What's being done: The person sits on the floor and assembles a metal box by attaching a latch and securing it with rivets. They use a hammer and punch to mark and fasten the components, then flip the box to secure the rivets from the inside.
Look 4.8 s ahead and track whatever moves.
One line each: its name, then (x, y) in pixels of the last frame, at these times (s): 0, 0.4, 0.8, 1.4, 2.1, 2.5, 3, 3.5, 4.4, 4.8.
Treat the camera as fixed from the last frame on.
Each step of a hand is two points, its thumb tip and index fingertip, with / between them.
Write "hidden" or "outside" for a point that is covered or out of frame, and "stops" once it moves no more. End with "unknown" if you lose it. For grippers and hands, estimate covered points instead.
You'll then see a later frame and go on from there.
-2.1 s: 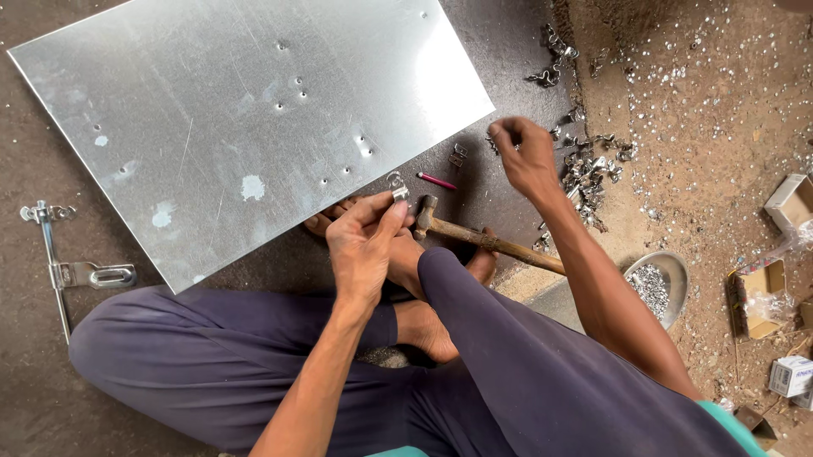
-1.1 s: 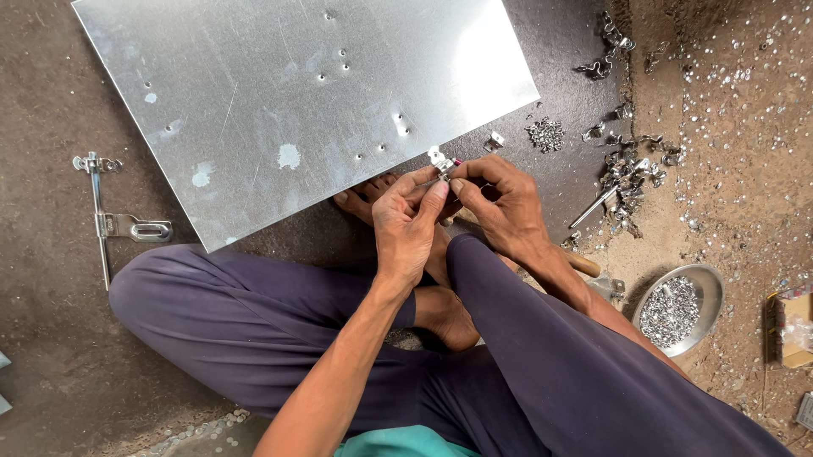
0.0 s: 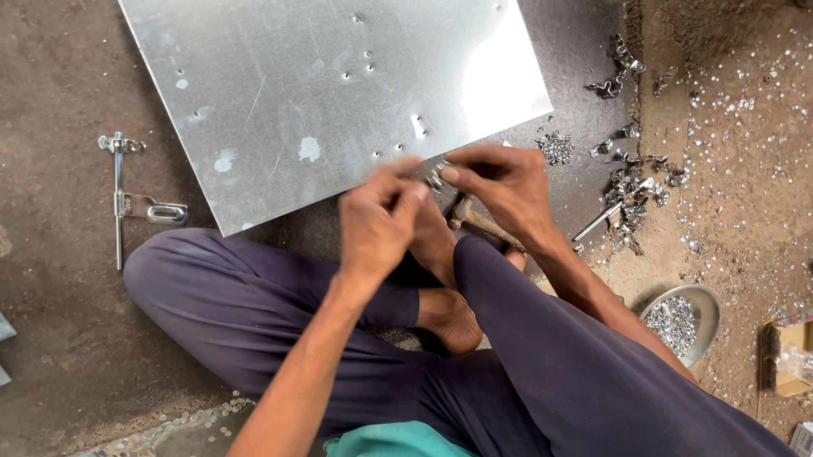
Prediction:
galvanized metal box panel: (333, 81) (333, 81) (333, 81) (330, 62) (358, 60) (309, 63) (280, 27) (297, 43) (297, 61) (316, 70)
wooden-handled hammer: (489, 228) (489, 228) (489, 228) (489, 228) (489, 228) (489, 228) (489, 228) (489, 228) (501, 234) (464, 183)
small metal latch clasp: (436, 175) (386, 150) (386, 145) (379, 141) hidden hidden hidden hidden hidden hidden
steel anvil block: hidden hidden hidden hidden hidden hidden (361, 142) (386, 135) stops
left hand: (417, 187)/(418, 179) (371, 144)/(368, 139) (373, 143)/(371, 138) (265, 190)/(259, 171) (330, 153)/(341, 138) (345, 134)/(356, 141) (304, 91)/(319, 94) (334, 128)/(329, 135) (353, 161)/(349, 154) (359, 156)/(344, 144)
right hand: (446, 172)/(448, 156) (402, 141)/(405, 135) (400, 138)/(402, 129) (388, 171)/(366, 145) (410, 97)/(408, 113) (404, 135)/(379, 139) (356, 172)/(373, 89) (465, 83)/(442, 93) (531, 266)/(539, 242) (497, 238)/(487, 227)

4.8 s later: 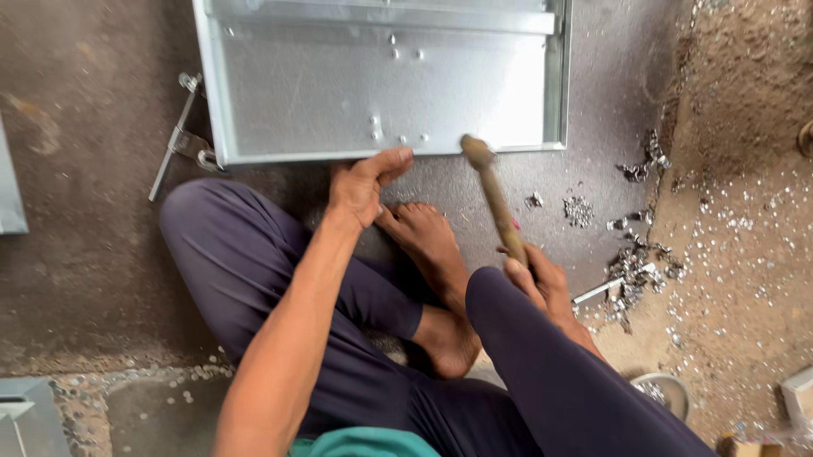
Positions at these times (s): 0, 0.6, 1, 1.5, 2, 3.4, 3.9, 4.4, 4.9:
galvanized metal box panel: (384, 66) (381, 61) (363, 58) (414, 44) (418, 51) (409, 22) (435, 36) (448, 12) (448, 12)
wooden-handled hammer: (495, 201) (485, 170) (472, 188) (623, 32) (529, 133) (623, 253) (660, 206) stops
small metal latch catch: (535, 199) (535, 199) (535, 199) (535, 199) (535, 199) (535, 199) (535, 199) (550, 194) (535, 176)
left hand: (402, 153)/(390, 140) (398, 145)/(383, 126) (394, 149)/(376, 127) (431, 121)/(424, 125) (411, 133)/(390, 114) (403, 117)/(406, 156) (430, 128)/(434, 165) (549, 182)/(559, 181) (529, 179)/(537, 166)
right hand: (511, 264)/(503, 252) (393, 227)/(378, 207) (460, 216)/(459, 213) (506, 130)/(536, 118) (515, 225)/(507, 236) (568, 304)/(576, 303) (590, 174)/(595, 169) (578, 188)/(583, 181) (547, 186)/(554, 179)

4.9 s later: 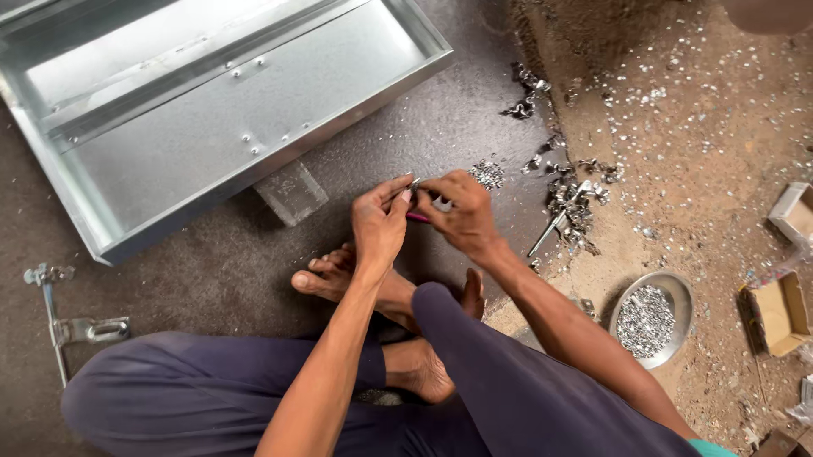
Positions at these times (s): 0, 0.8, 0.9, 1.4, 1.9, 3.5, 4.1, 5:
galvanized metal box panel: (216, 102) (216, 102) (216, 102) (216, 102) (227, 114) (85, 85) (228, 153) (243, 132)
small metal latch catch: (414, 187) (402, 209) (403, 208) (378, 236) (364, 219) (156, 68) hidden hidden
left hand: (407, 194)/(410, 177) (393, 217)/(381, 173) (394, 219)/(384, 175) (365, 243)/(358, 195) (249, 157)/(251, 138) (103, 66)/(57, 51) (253, 245)/(254, 226) (231, 220)/(241, 214)
right hand: (424, 194)/(425, 185) (411, 213)/(409, 202) (411, 215)/(409, 205) (387, 233)/(381, 223) (376, 220)/(364, 205) (163, 97)/(156, 68) (278, 189)/(298, 200) (298, 192)/(311, 191)

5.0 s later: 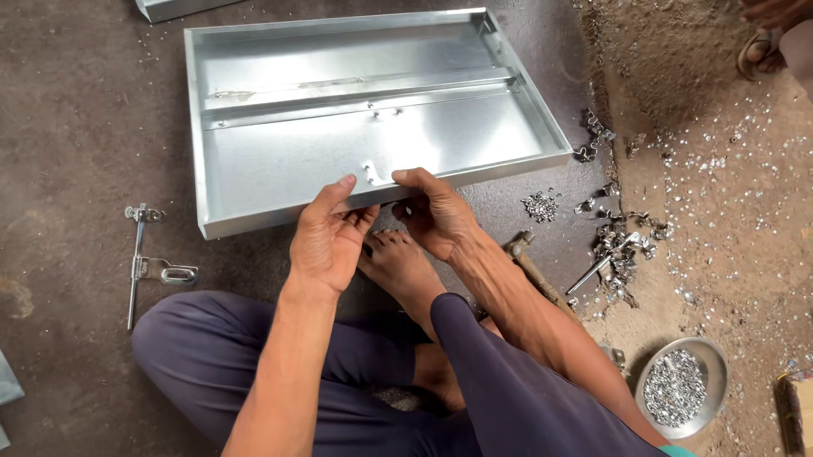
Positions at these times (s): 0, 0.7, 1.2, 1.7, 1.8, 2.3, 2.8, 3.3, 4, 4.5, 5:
galvanized metal box panel: (371, 117) (358, 140) (358, 140) (371, 147) (372, 153) (377, 159) (382, 156) (391, 157) (374, 125) (389, 88) (385, 120)
wooden-handled hammer: (539, 275) (539, 275) (539, 275) (539, 275) (539, 275) (453, 259) (409, 231) (456, 201) (521, 256) stops
steel anvil block: hidden hidden hidden hidden hidden hidden hidden hidden hidden (384, 193) (342, 253)
left hand: (344, 190)/(350, 188) (366, 232)/(358, 212) (361, 235)/(349, 217) (358, 239)/(348, 215) (359, 239)/(344, 213) (360, 237)/(353, 220) (360, 238)/(352, 219) (360, 236)/(355, 216) (333, 186)/(341, 179) (334, 149)/(332, 157) (331, 220)/(358, 210)
right hand: (402, 180)/(410, 182) (465, 192)/(473, 193) (460, 193)/(471, 190) (505, 237)/(520, 222) (536, 279)/(556, 260) (494, 294)/(499, 286) (460, 258)/(475, 270) (393, 254)/(388, 247) (542, 274)/(557, 263) (368, 222)/(374, 171) (416, 199)/(404, 178)

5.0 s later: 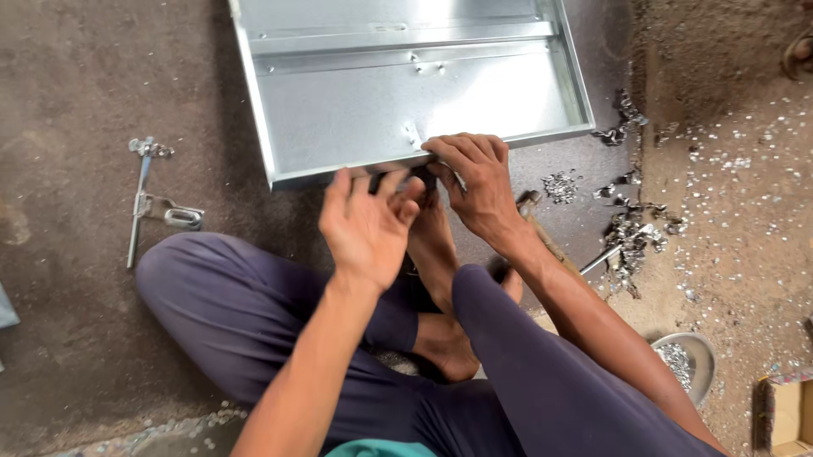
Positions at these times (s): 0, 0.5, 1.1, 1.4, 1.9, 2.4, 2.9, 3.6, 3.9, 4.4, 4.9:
galvanized metal box panel: (413, 76) (415, 81) (409, 100) (410, 107) (420, 100) (414, 100) (403, 46) (382, 108) (396, 139) stops
wooden-handled hammer: (544, 237) (544, 237) (555, 251) (489, 219) (624, 134) (456, 202) (522, 195) (549, 213) (564, 222) stops
sliding bolt latch with hasp: (145, 204) (145, 204) (145, 204) (145, 204) (145, 204) (145, 204) (145, 204) (145, 204) (145, 204) (216, 173) (300, 155)
small metal latch clasp: hidden hidden hidden hidden hidden hidden hidden (272, 78) (301, 121) stops
small metal latch catch: hidden hidden hidden hidden hidden hidden hidden (300, 121) (322, 158) stops
left hand: (349, 174)/(376, 167) (315, 110)/(273, 120) (319, 129)/(268, 133) (318, 127)/(269, 128) (315, 119)/(267, 124) (315, 122)/(262, 125) (403, 159)/(376, 123) (268, 113)/(274, 160) (176, 156)/(146, 149) (212, 163)/(207, 151) (285, 108)/(282, 96)
right hand: (435, 166)/(427, 142) (438, 164)/(427, 149) (569, 282)/(573, 285) (516, 265)/(511, 264) (407, 205)/(401, 195) (429, 218)/(429, 215) (539, 237)/(559, 226) (495, 138)/(495, 122) (556, 152)/(556, 140) (581, 159)/(585, 158) (594, 169)/(596, 161)

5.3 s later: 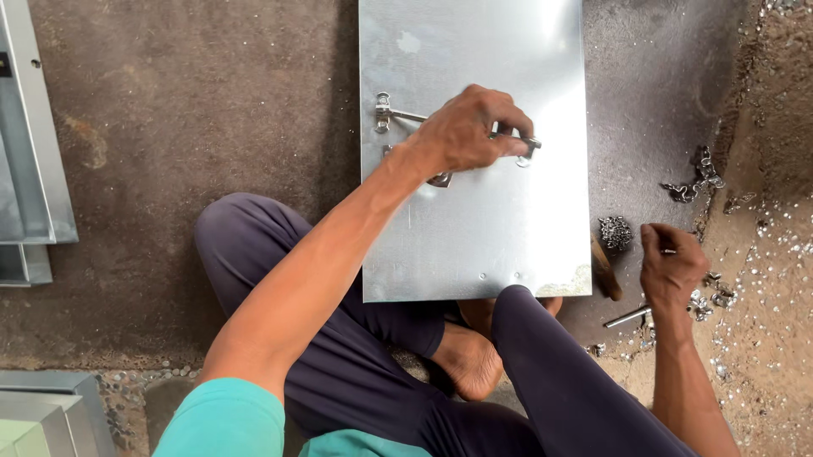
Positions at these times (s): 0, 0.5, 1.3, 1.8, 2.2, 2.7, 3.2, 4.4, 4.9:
galvanized metal box panel: (473, 142) (473, 142) (473, 142) (473, 142) (473, 142) (473, 142) (473, 142) (603, 77) (506, 107)
sliding bolt latch with hasp: (445, 129) (463, 122) (444, 117) (421, 121) (413, 125) (410, 126) (426, 122) hidden (562, 204)
left hand: (521, 153)/(523, 147) (469, 131)/(472, 122) (467, 126)/(465, 114) (462, 126)/(469, 111) (464, 127)/(468, 115) (462, 123)/(465, 116) (430, 110)/(419, 75) (583, 212)/(650, 177) (489, 239)/(512, 218)
right hand: (648, 224)/(650, 227) (596, 150)/(595, 152) (478, 105)/(482, 97) (491, 124)/(486, 121) (480, 128)/(505, 101) (472, 126)/(506, 94) (476, 132)/(478, 107) (639, 179)/(617, 160) (561, 145)/(527, 132)

